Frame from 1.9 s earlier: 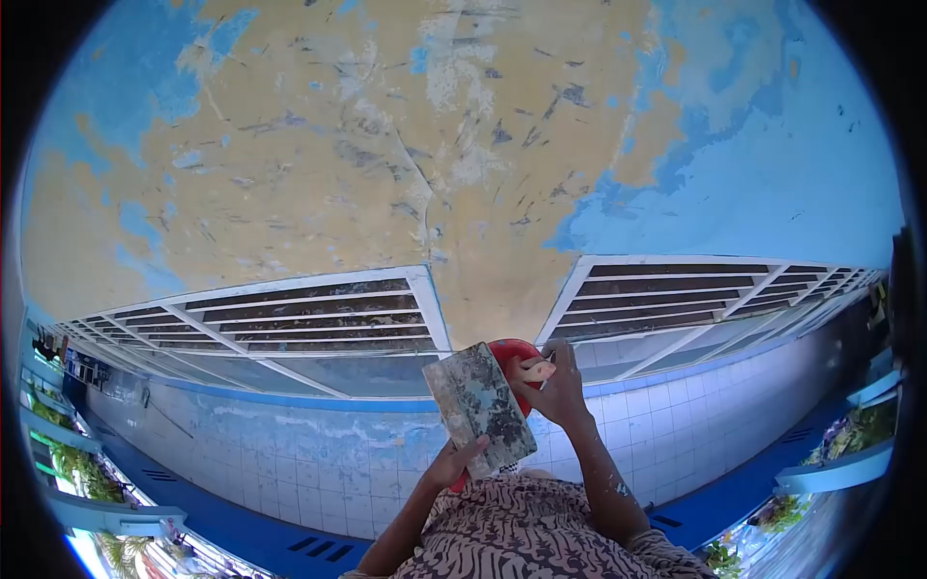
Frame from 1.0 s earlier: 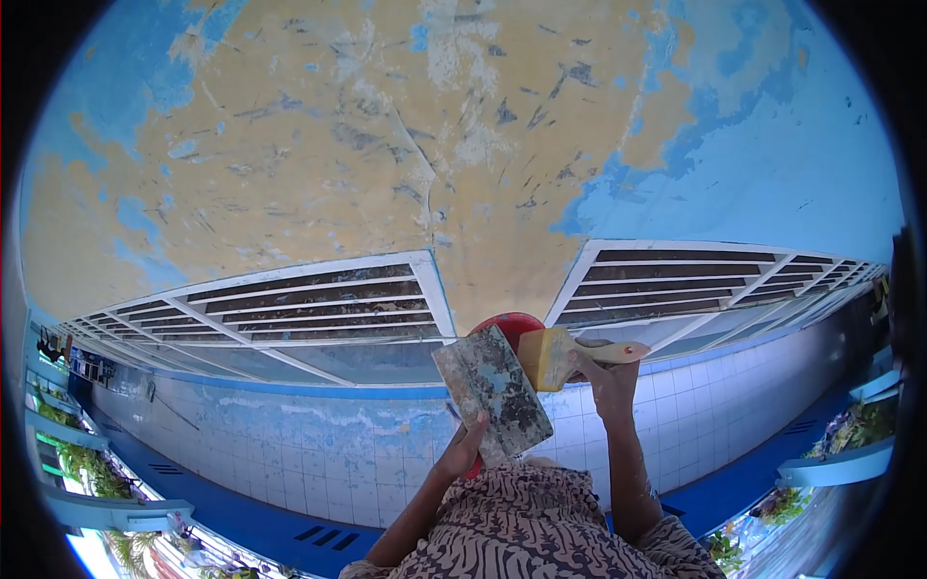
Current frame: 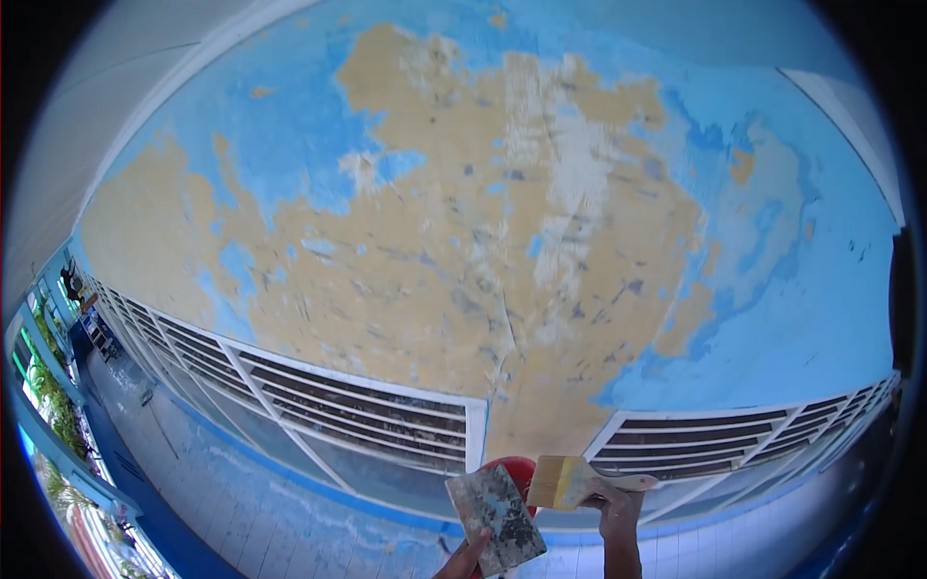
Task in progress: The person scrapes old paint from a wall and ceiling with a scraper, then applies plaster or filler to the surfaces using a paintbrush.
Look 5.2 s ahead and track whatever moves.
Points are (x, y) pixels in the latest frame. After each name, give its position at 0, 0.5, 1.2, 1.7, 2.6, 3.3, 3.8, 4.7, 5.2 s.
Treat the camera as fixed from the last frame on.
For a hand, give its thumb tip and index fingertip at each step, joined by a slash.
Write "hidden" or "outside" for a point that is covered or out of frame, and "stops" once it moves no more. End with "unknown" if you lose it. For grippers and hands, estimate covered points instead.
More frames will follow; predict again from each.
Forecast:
wide wooden-handled paintbrush: (579, 483) (531, 35) (523, 31) (527, 51) (629, 87) (798, 206) (702, 390) (582, 504) (549, 472)
paint-stained rectangular metal scraper: (495, 518) (485, 515) (484, 516) (493, 516) (496, 517) (500, 522) (507, 524) (522, 527) (512, 514)
red plastic water dipper: (514, 476) (509, 488) (512, 498) (527, 504) (531, 509) (535, 511) (545, 508) (550, 479) (517, 467)
left hand: (491, 519)/(494, 511) (495, 495)/(497, 480) (508, 497)/(507, 476) (510, 503)/(508, 479) (524, 519)/(522, 489) (530, 536)/(530, 503) (538, 550)/(538, 515) (532, 562)/(527, 526) (537, 546)/(529, 506)
right hand: (597, 481)/(607, 464) (530, 111)/(519, 23) (527, 93)/(510, 35) (533, 111)/(498, 59) (629, 157)/(617, 111) (819, 221)/(818, 201) (692, 397)/(706, 378) (577, 502)/(580, 498) (511, 562)/(529, 528)

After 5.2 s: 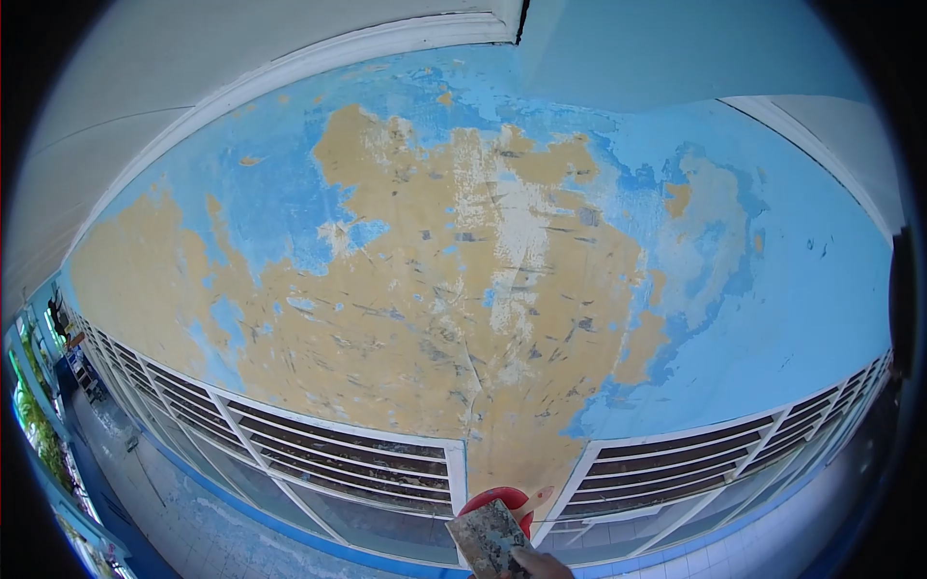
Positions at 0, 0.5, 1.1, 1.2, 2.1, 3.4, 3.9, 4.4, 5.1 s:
wide wooden-handled paintbrush: (530, 504) (538, 518) (527, 509) (525, 511) (557, 550) (532, 429) (518, 357) (510, 361) (489, 380)
paint-stained rectangular metal scraper: (492, 541) (497, 548) (651, 501) (657, 490) (586, 501) (656, 271) (601, 175) (586, 184) (556, 177)
red plastic water dipper: (498, 502) (519, 515) (502, 512) (499, 512) (535, 540) (494, 410) (467, 345) (462, 343) (447, 361)
left hand: (525, 574)/(514, 537) outside/(515, 551) (487, 564)/(484, 553) (483, 573)/(477, 534) (468, 572)/(486, 541) (431, 383)/(457, 404) (378, 299)/(428, 324) (379, 319)/(422, 330) (364, 329)/(407, 342)
right hand: outside/(511, 553) (485, 578)/(500, 554) (657, 501)/(660, 489) (661, 491)/(665, 481) (573, 523)/(576, 510) (664, 289)/(648, 236) (598, 205)/(551, 150) (577, 206)/(541, 147) (536, 191)/(518, 143)

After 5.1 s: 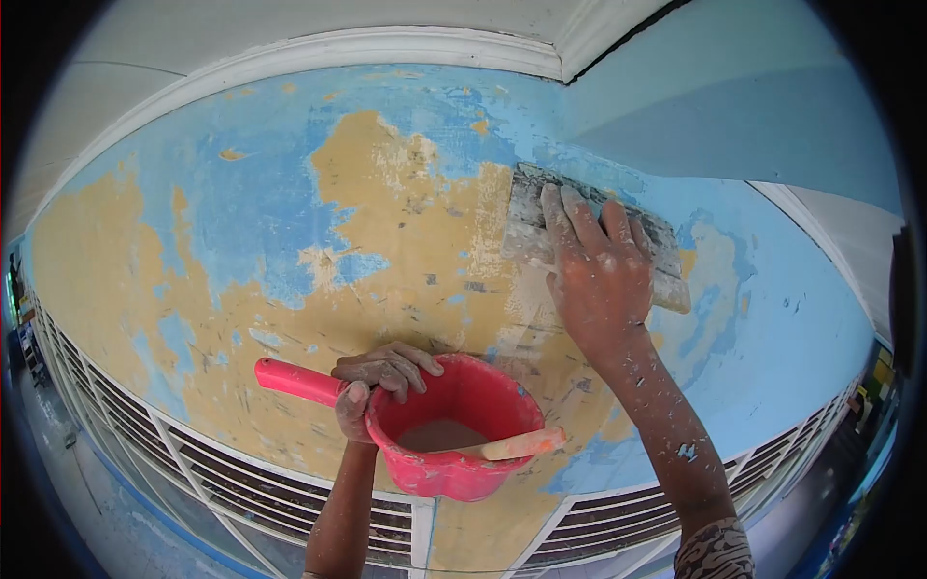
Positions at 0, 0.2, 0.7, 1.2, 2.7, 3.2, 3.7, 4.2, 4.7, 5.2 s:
wide wooden-handled paintbrush: (504, 449) (497, 449) (478, 451) outside outside outside (473, 442) (463, 430) (456, 430) (452, 431)
paint-stained rectangular metal scraper: (595, 234) (589, 234) (568, 210) (552, 217) (509, 202) (519, 187) (535, 183) (538, 183) stops
red plastic water dipper: (455, 427) (449, 427) (432, 439) (364, 553) outside outside (407, 462) (404, 440) stops
left hand: (360, 387)/(402, 402) (353, 392)/(398, 402) (335, 401)/(384, 413) (260, 554)/(312, 538) outside outside (308, 430)/(351, 436) (316, 411)/(349, 414) stops
right hand: (569, 246)/(561, 192) (561, 248)/(554, 193) (535, 220)/(531, 168) (520, 208)/(521, 183) (451, 178)/(462, 166) (460, 163)/(463, 155) (469, 159)/(477, 154) (472, 154)/(479, 142) (473, 144)/(480, 138) (484, 149)/(486, 141)

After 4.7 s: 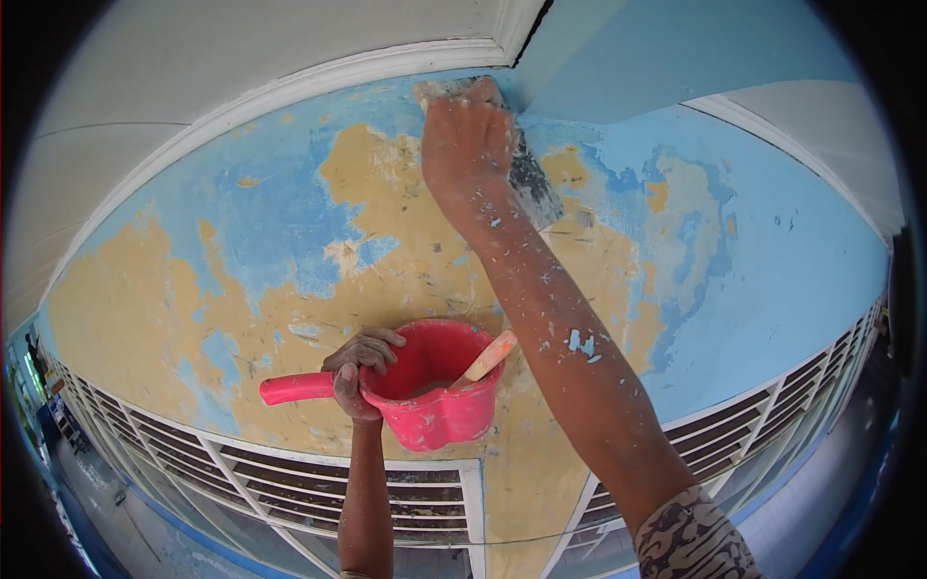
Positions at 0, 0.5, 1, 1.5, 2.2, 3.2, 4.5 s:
wide wooden-handled paintbrush: (478, 368) (475, 371) (480, 377) (452, 401) (431, 473) (442, 487) (467, 496)
paint-stained rectangular metal scraper: (507, 152) (511, 152) (503, 175) (509, 167) (517, 183) (477, 144) (482, 140)
red plastic water dipper: (432, 385) (431, 384) (432, 393) (411, 417) (397, 463) (405, 480) (428, 496)
left hand: (351, 368)/(381, 374) (352, 370)/(382, 376) (356, 375)/(383, 381) (336, 407)/(364, 408) (304, 471)/(348, 461) (321, 488)/(359, 478) (353, 502)/(384, 495)
right hand: (446, 133)/(451, 127) (456, 135)/(456, 128) (445, 156)/(452, 152) (456, 152)/(459, 147) (467, 170)/(463, 162) (404, 131)/(397, 117) (419, 150)/(411, 139)

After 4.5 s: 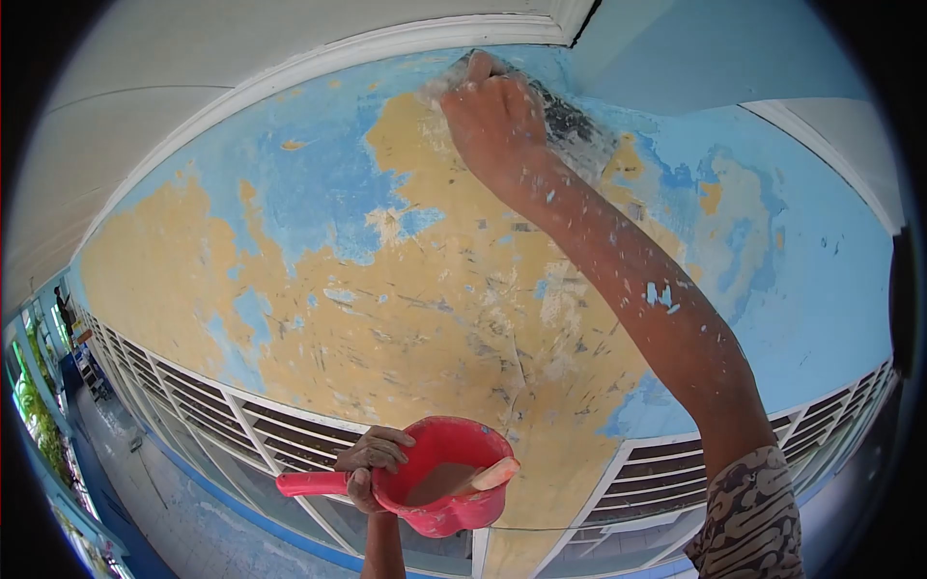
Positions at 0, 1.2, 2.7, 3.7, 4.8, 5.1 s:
wide wooden-handled paintbrush: (481, 481) (472, 482) (563, 373) (542, 345) (544, 353) (544, 353)
paint-stained rectangular metal scraper: (536, 119) (540, 169) (667, 203) (599, 158) (584, 156) (578, 154)
red plastic water dipper: (442, 476) (434, 481) (518, 371) (495, 336) (491, 349) (490, 352)
left hand: (365, 473)/(398, 469) (357, 475)/(389, 474) (429, 367)/(461, 367) (406, 307)/(444, 319) (408, 318)/(443, 331) (406, 318)/(442, 330)
right hand: (470, 123)/(463, 111) (496, 156)/(492, 146) (650, 214)/(632, 175) (565, 169)/(565, 165) (553, 153)/(552, 146) (547, 148)/(546, 139)

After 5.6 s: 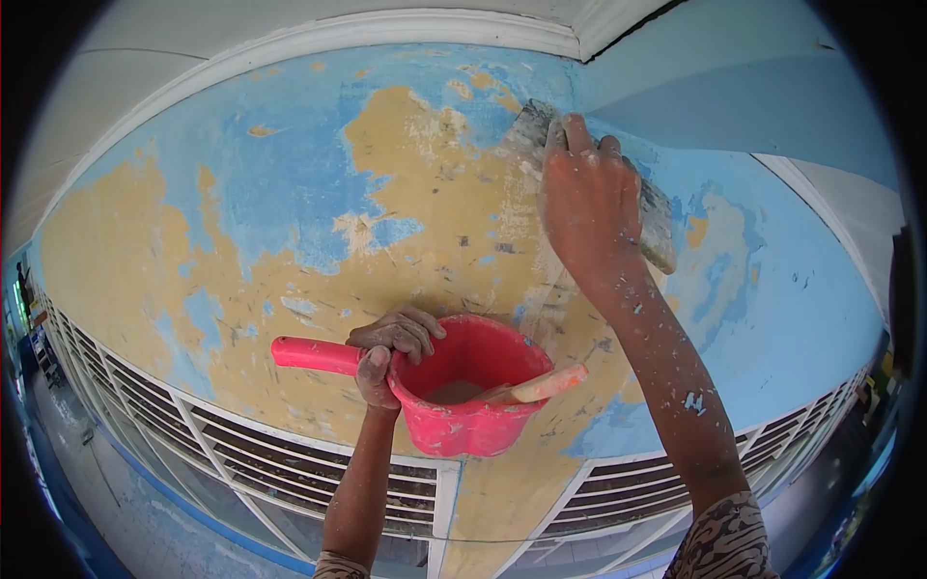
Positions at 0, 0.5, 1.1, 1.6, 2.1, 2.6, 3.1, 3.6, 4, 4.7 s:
wide wooden-handled paintbrush: (524, 391) (525, 395) (520, 399) (516, 400) (543, 374) (556, 373) (532, 382) (533, 382) (518, 399) (466, 450)
paint-stained rectangular metal scraper: (591, 181) (594, 188) (611, 210) (624, 218) (645, 220) (627, 225) (590, 200) (566, 193) (545, 189) (529, 181)
red plastic water dipper: (469, 385) (472, 387) (465, 391) (466, 395) (491, 376) (497, 365) (481, 365) (480, 367) (470, 380) (422, 427)
left hand: (378, 348)/(413, 361) (386, 352)/(416, 363) (379, 360)/(413, 370) (384, 370)/(416, 374) (391, 349)/(431, 357) (402, 329)/(440, 337) (393, 334)/(431, 342) (394, 336)/(432, 344) (389, 348)/(428, 354) (333, 411)/(372, 406)
right hand: (557, 179)/(559, 169) (567, 179)/(565, 149) (581, 204)/(582, 187) (601, 231)/(596, 194) (624, 234)/(616, 187) (599, 245)/(581, 179) (552, 210)/(533, 149) (524, 203)/(513, 155) (491, 189)/(482, 150) (471, 160)/(469, 128)

